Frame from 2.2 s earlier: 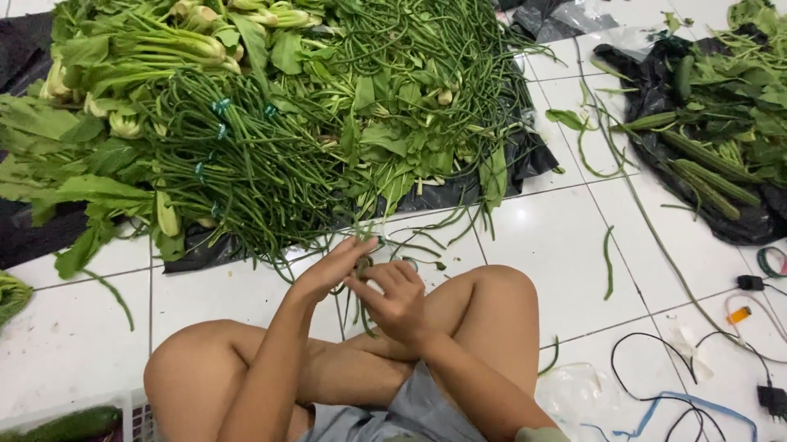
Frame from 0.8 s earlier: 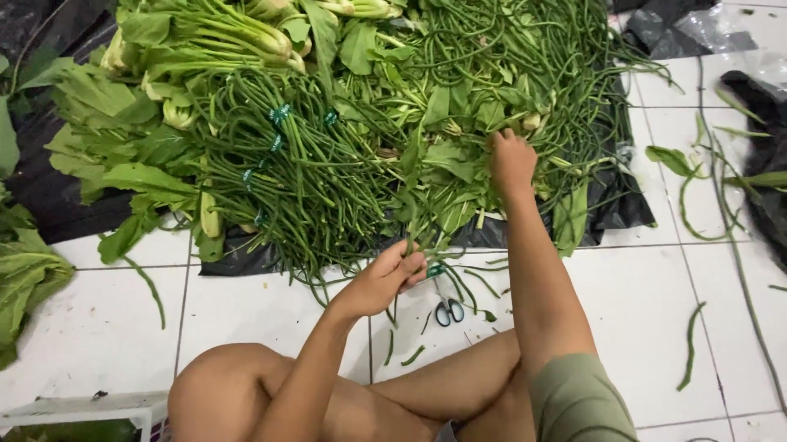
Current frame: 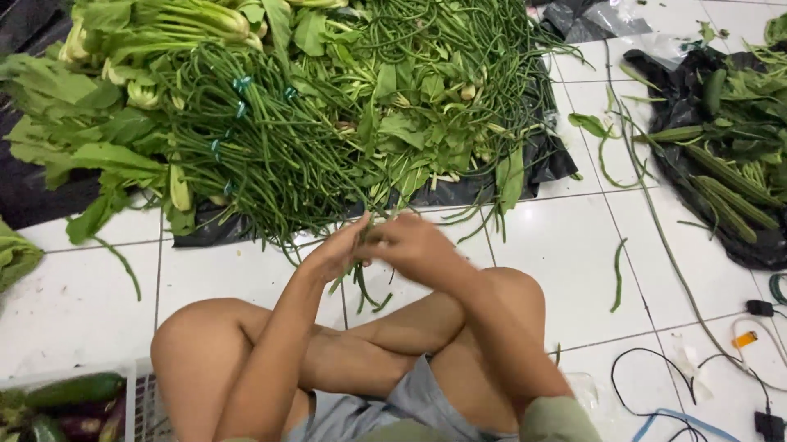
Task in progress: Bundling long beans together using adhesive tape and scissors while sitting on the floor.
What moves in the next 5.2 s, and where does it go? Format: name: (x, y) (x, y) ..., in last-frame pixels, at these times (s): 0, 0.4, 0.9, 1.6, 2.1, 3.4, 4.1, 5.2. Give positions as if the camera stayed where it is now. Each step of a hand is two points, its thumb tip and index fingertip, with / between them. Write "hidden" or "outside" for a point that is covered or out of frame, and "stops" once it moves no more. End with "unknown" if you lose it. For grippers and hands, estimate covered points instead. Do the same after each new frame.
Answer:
bunch of long beans: (359, 246) (350, 251) (385, 235) (341, 199) (331, 172) (350, 230) (349, 233) (336, 222)
left hand: (372, 212)/(385, 231) (372, 234)/(359, 229) (395, 246)/(383, 266) (318, 205)/(317, 226) (312, 186)/(321, 195) (388, 248)/(364, 218) (368, 227)/(365, 244) (358, 226)/(351, 226)
right hand: (370, 247)/(362, 255) (327, 290)/(316, 295) (375, 215)/(395, 167) (410, 231)/(418, 238) (398, 212)/(393, 236) (388, 206)/(358, 210) (392, 203)/(362, 199) (381, 235)/(379, 235)

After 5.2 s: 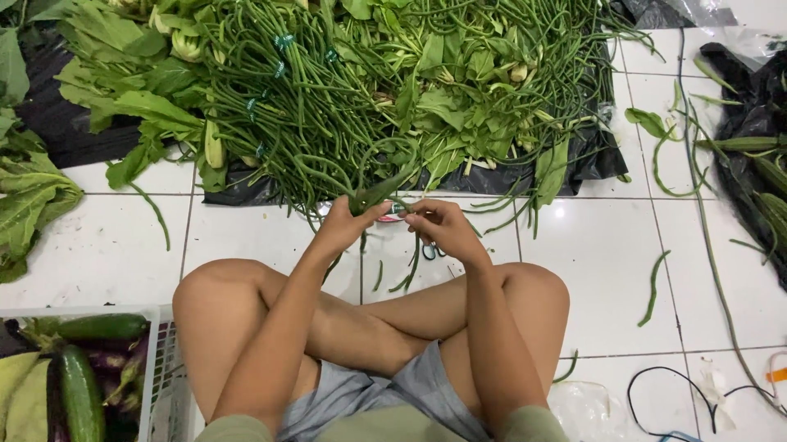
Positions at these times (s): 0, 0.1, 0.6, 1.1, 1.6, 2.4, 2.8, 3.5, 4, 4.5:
bunch of long beans: (365, 200) (365, 199) (378, 212) (378, 211) (370, 209) (377, 218) (381, 211) (398, 220) (362, 199) (335, 190)
roll of green tape: (392, 212) (392, 212) (392, 212) (392, 212) (392, 212) (392, 212) (392, 212) (392, 212) (383, 209) (370, 212)
left hand: (387, 207)/(379, 205) (389, 203)/(381, 215) (403, 210)/(399, 233) (400, 220)/(386, 228) (388, 220)/(385, 214) (389, 239)/(401, 228) (400, 223)/(397, 225) (395, 232)/(389, 235) (368, 213)/(356, 212) (346, 198)/(338, 203)
right hand: (409, 219)/(407, 218) (408, 212)/(405, 210) (405, 197)/(408, 198) (422, 186)/(415, 187) (401, 202)/(390, 195) (393, 209)/(394, 207) (417, 190)/(406, 189) (407, 192)/(405, 196) (389, 210)/(395, 196) (386, 218)/(384, 203)

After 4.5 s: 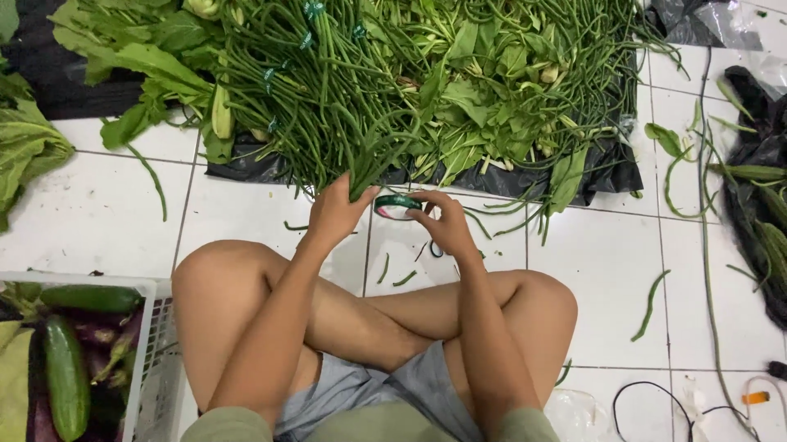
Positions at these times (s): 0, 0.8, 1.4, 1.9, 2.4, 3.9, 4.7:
bunch of long beans: (362, 178) (384, 199) (387, 202) (366, 193) (349, 185) (384, 210) (379, 205)
roll of green tape: (397, 206) (397, 216) (404, 212) (406, 203) (431, 223) (393, 232) (385, 224)
left hand: (374, 188)/(362, 191) (404, 212)/(396, 220) (400, 218)/(390, 225) (387, 205)/(373, 216) (366, 200)/(351, 192) (381, 227)/(380, 203) (380, 195)/(377, 206)
right hand: (409, 212)/(408, 196) (417, 209)/(418, 197) (420, 210)/(419, 209) (483, 192)/(479, 194) (439, 213)/(438, 213) (397, 210)/(385, 203) (390, 217)/(385, 210)

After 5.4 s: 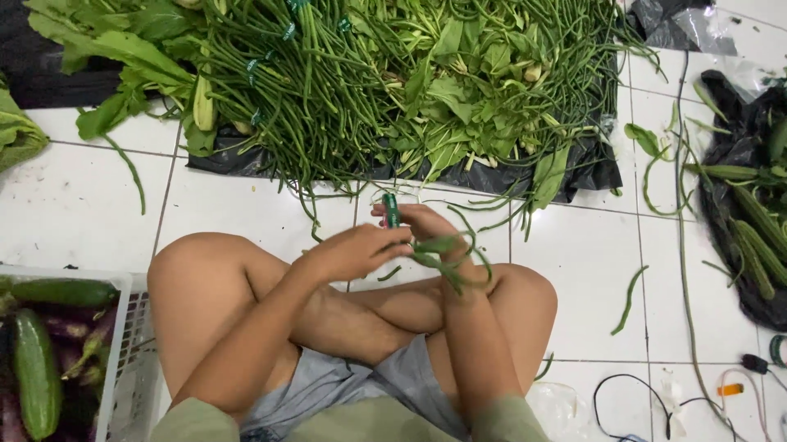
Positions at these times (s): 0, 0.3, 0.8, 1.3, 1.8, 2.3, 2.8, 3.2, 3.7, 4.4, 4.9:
bunch of long beans: (421, 253) (433, 280) (419, 237) (383, 198) (367, 181) (373, 188) (367, 192) (362, 191) (366, 190) stops
roll of green tape: (390, 211) (420, 210) (449, 187) (423, 212) (424, 209) (416, 205) (398, 208) (407, 207) stops
black and blue scissors: (433, 234) (433, 234) (433, 234) (433, 234) (433, 234) (433, 234) (431, 228) (430, 225) (436, 223) (402, 248) (396, 243)
left hand: (405, 247)/(420, 240) (415, 278)/(426, 272) (413, 248)/(400, 226) (385, 208)/(372, 206) (381, 195)/(367, 182) (384, 189)/(378, 202) (380, 192)/(361, 196) (373, 190)/(357, 192) stops
right hand: (391, 210)/(378, 211) (428, 195)/(414, 199) (474, 169)/(438, 173) (417, 212)/(412, 222) (430, 200)/(423, 227) (405, 210)/(401, 206) (398, 213)/(388, 201) (427, 216)/(439, 220) (439, 231)/(447, 238) (396, 236)/(389, 261) (395, 230)/(383, 259)

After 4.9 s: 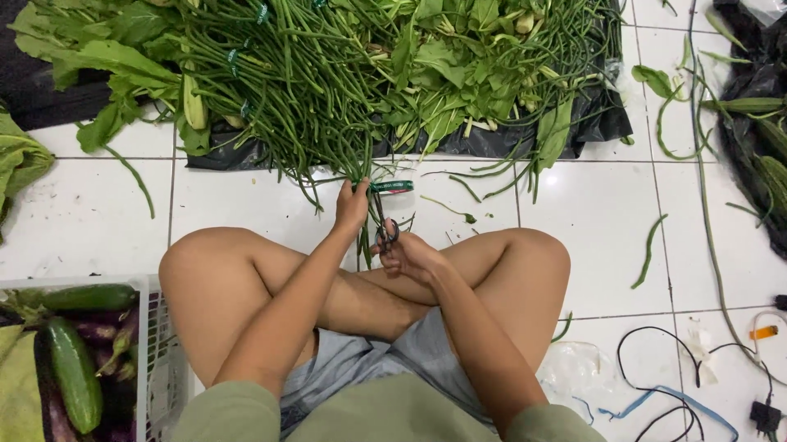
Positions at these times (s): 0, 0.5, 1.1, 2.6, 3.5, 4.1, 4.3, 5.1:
bunch of long beans: (362, 179) (365, 179) (364, 179) (349, 167) (317, 26) (307, 16) (308, 18) (322, 25)
black and blue scissors: (384, 226) (383, 219) (382, 220) (417, 216) (424, 226) stops
left hand: (365, 175)/(347, 180) (371, 174)/(353, 179) (371, 173)/(353, 180) (362, 178)/(364, 199) (300, 137)/(300, 133) (306, 125)/(314, 127) (315, 125)/(322, 125) (319, 125)/(325, 127)
right hand: (387, 214)/(378, 243) (386, 208)/(379, 234) (384, 210)/(379, 235) (410, 198)/(417, 197) (313, 47)/(326, 11) (270, 44)/outside (269, 43)/outside (354, 103)/(363, 54)

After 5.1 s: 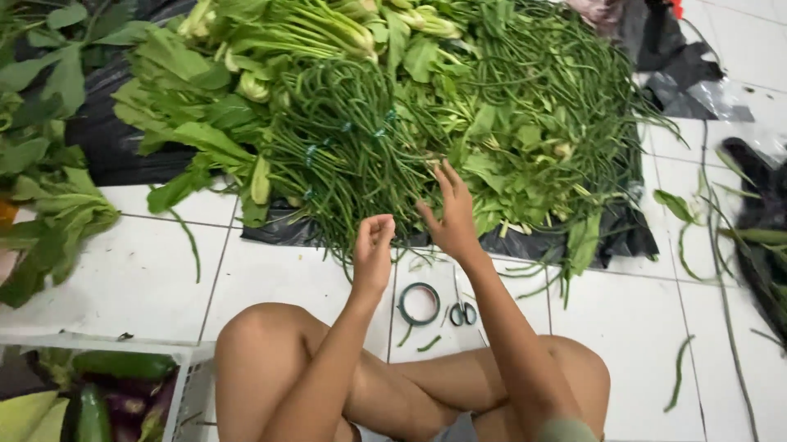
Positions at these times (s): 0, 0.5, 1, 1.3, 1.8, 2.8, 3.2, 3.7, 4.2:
single long bean: hidden hidden hidden hidden (525, 115) (510, 133) (506, 205) (530, 238) (602, 238)
left hand: (390, 220)/(391, 220) (458, 260)/(453, 258) (449, 263)/(441, 262) (459, 264)/(449, 259) (457, 270)/(453, 263) (441, 254)/(438, 251) (433, 222)/(436, 220) (526, 238)/(525, 245) (527, 210)/(527, 207)
right hand: (419, 202)/(435, 164) (452, 307)/(449, 287) (480, 193)/(479, 185) (504, 137)/(509, 99) (511, 134)/(511, 128) (498, 159)/(483, 152) (489, 246)/(481, 237) (545, 237)/(517, 233) (588, 247)/(570, 243)

